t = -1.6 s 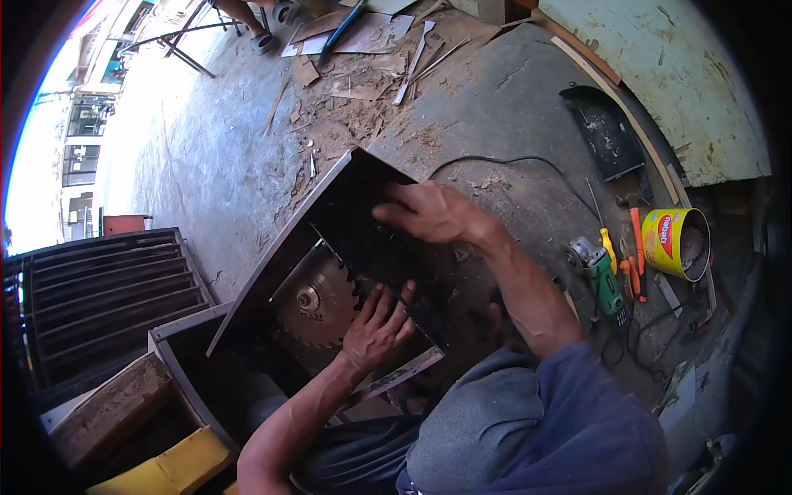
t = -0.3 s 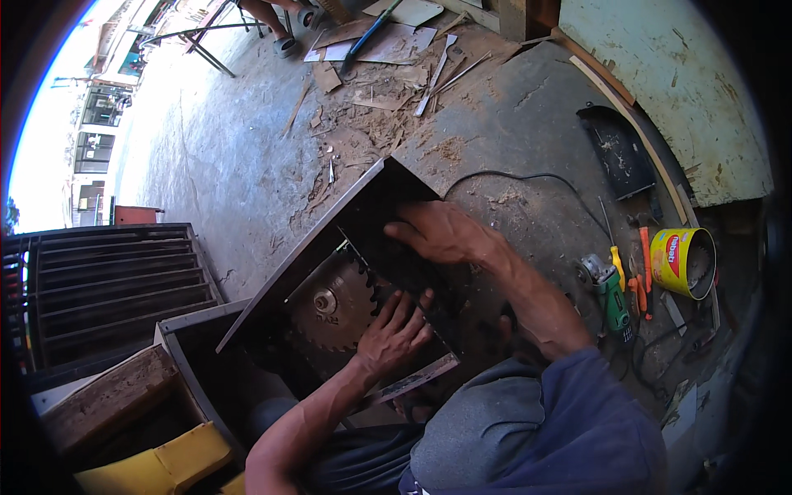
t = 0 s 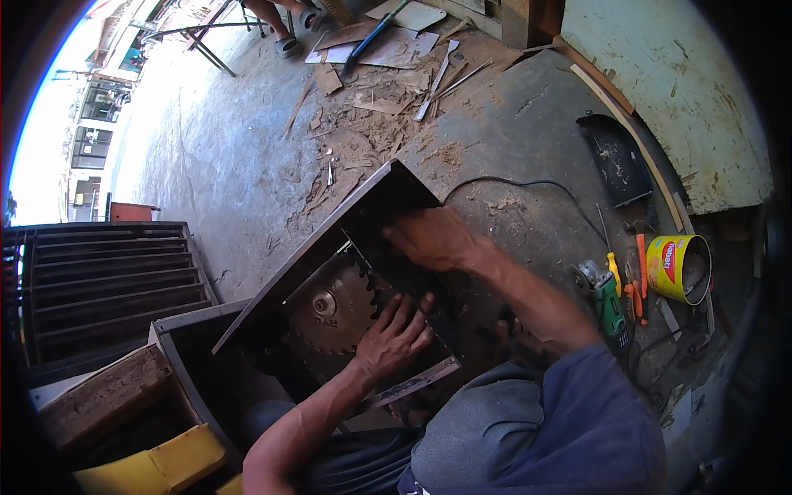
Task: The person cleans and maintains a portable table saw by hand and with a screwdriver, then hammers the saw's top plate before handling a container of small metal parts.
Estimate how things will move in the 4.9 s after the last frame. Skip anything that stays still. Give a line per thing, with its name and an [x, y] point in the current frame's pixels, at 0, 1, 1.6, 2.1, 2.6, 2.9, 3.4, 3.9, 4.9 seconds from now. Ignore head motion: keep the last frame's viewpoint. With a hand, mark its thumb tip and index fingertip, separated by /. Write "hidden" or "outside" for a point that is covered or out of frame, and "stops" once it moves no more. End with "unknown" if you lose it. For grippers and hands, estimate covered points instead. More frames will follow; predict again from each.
portable metal table saw: [345, 285] [340, 288] [337, 298] [348, 290] [348, 290] [359, 277] [365, 276] [354, 292] [347, 303]
left hand: [417, 341]/[423, 325] [417, 340]/[421, 327] [426, 333]/[435, 313] [431, 321]/[438, 299] [266, 346]/[268, 338] [280, 322]/[294, 316] [287, 314]/[297, 311] [261, 333]/[277, 323] [276, 323]/[292, 319]
right hand: [386, 234]/[390, 223] [393, 238]/[398, 232] [399, 229]/[404, 225] [411, 205]/[415, 207] [420, 211]/[416, 194] [428, 202]/[424, 185] [426, 204]/[424, 187] [425, 219]/[423, 202] [354, 372]/[345, 355]

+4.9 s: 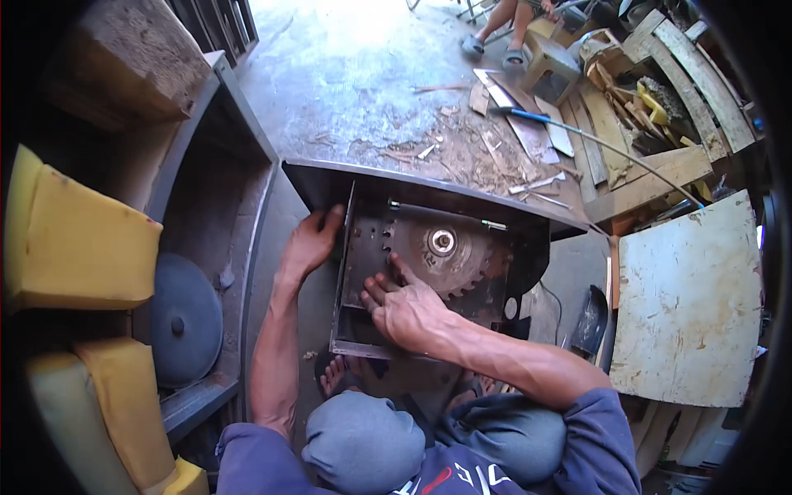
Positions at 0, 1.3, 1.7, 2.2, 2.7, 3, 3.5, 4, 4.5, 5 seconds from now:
left hand: [335, 203]/[330, 213] [332, 195]/[335, 241] [353, 205]/[340, 232] [346, 227]/[352, 203] [339, 200]/[343, 208] [332, 228]/[334, 196] [357, 219]/[344, 209] [339, 225]/[343, 196] [349, 218]/[336, 221] [332, 209]/[341, 208]
right hand: [380, 314]/[370, 291] [387, 312]/[375, 285] [394, 311]/[378, 284] [398, 309]/[384, 282] [396, 310]/[383, 283] [395, 311]/[381, 284] [399, 312]/[383, 282] [392, 313]/[380, 284] stops

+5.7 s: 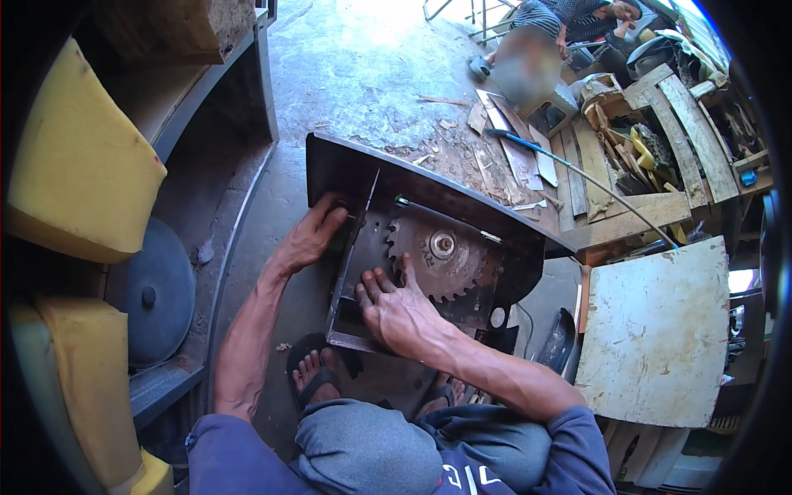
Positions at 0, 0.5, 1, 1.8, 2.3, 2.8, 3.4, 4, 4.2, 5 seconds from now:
portable metal table saw: [431, 251] [423, 255] [430, 256] [422, 259] [416, 258] [417, 266] [418, 251] [408, 257] [402, 252] [413, 251]
left hand: [343, 207]/[340, 198] [329, 206]/[319, 199] [331, 203]/[333, 205] [332, 203]/[333, 210] [326, 195]/[327, 211] [336, 217]/[329, 221] [334, 186]/[335, 200] [322, 208]/[320, 213] [306, 202]/[302, 215] [300, 160]/[321, 183]
right hand: [375, 313]/[364, 283] [363, 315]/[355, 285] [352, 279]/[353, 254] [350, 285]/[347, 260] [341, 286]/[339, 259] [343, 294]/[339, 267] [526, 271]/[525, 262] [482, 265]/[483, 257] [482, 262]/[481, 253] [507, 264]/[510, 264]

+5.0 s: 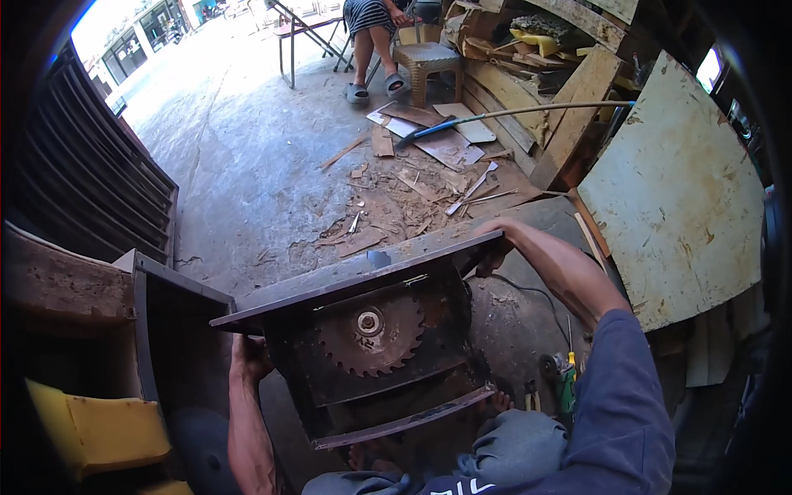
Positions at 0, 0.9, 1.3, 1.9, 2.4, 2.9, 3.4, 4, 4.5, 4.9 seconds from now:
portable metal table saw: [370, 325] [375, 320] [359, 328] [381, 328] [391, 295] [401, 276] [403, 277] [427, 294] [443, 299] [447, 295]
black power cord: [532, 290] [532, 290] [532, 290] [532, 290] [528, 293] [429, 443] [346, 324] stops
left hand: [245, 314]/[272, 318] [231, 371]/[250, 359] [249, 417]/[260, 393] [273, 415]/[278, 396] [265, 337]/[279, 320] [294, 260]/[292, 245] [299, 270]/[299, 252] [430, 431]/[433, 419] [357, 352]/[351, 343] [372, 353]/[353, 342]
right hand: [470, 271]/[473, 269] [435, 223]/[455, 228] [383, 207]/[411, 205] [470, 145]/[463, 138] [470, 286]/[472, 268] [494, 429]/[488, 422] [501, 298]/[465, 302] [508, 266]/[491, 258] [524, 290]/[513, 279] [527, 278]/[527, 262]

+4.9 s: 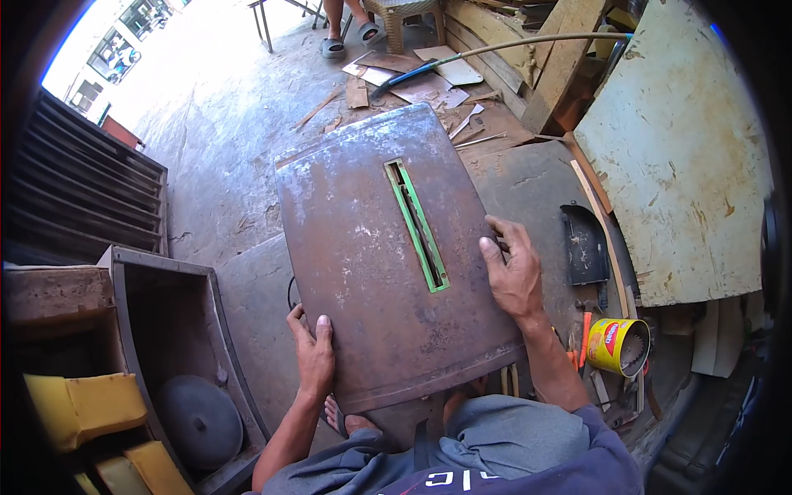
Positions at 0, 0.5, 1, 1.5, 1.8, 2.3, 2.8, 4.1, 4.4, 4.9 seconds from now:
portable metal table saw: [392, 257] [389, 258] [385, 259] [380, 258] [377, 258] [377, 256] [376, 254] [375, 263] [377, 260] [385, 256]
right hand: [487, 238]/[491, 219] [424, 263]/[438, 239] [460, 282]/[469, 291] [450, 282]/[460, 285] [447, 285]/[457, 285] [445, 284]/[453, 284] [447, 283]/[454, 283] [477, 268]/[493, 238] [478, 269]/[494, 238] [484, 265]/[482, 248]

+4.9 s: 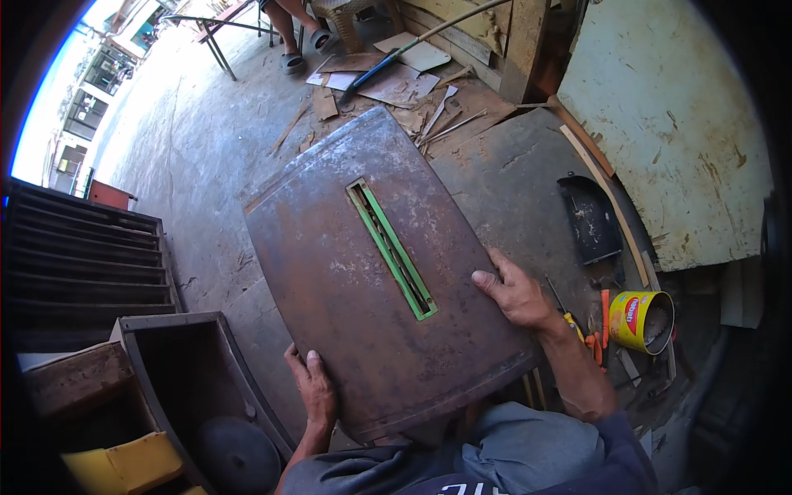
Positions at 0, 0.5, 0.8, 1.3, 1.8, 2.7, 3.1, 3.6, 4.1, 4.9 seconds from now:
portable metal table saw: [377, 272] [385, 286] stops
yellow-handled screwdriver: [567, 316] [567, 316] [567, 316] [567, 316] [574, 319] [417, 218] [454, 204] [454, 202] [445, 200] [450, 192]
left hand: [309, 353]/[302, 342] [318, 299]/[315, 269] [346, 262]/[353, 233] [353, 262]/[358, 232] [359, 269]/[364, 242] [358, 269]/[367, 240] [360, 272]/[366, 240] [359, 262]/[359, 240] [362, 222]/[339, 232] [337, 246]/[355, 229]
right hand: [474, 273]/[472, 250] [483, 303]/[479, 286] [594, 308]/[590, 304] [577, 338]/[576, 323] [581, 328]/[584, 319] [440, 228]/[446, 206] [467, 210]/[463, 196] [466, 208]/[460, 198] [456, 204]/[450, 197] [456, 193]/[451, 191]

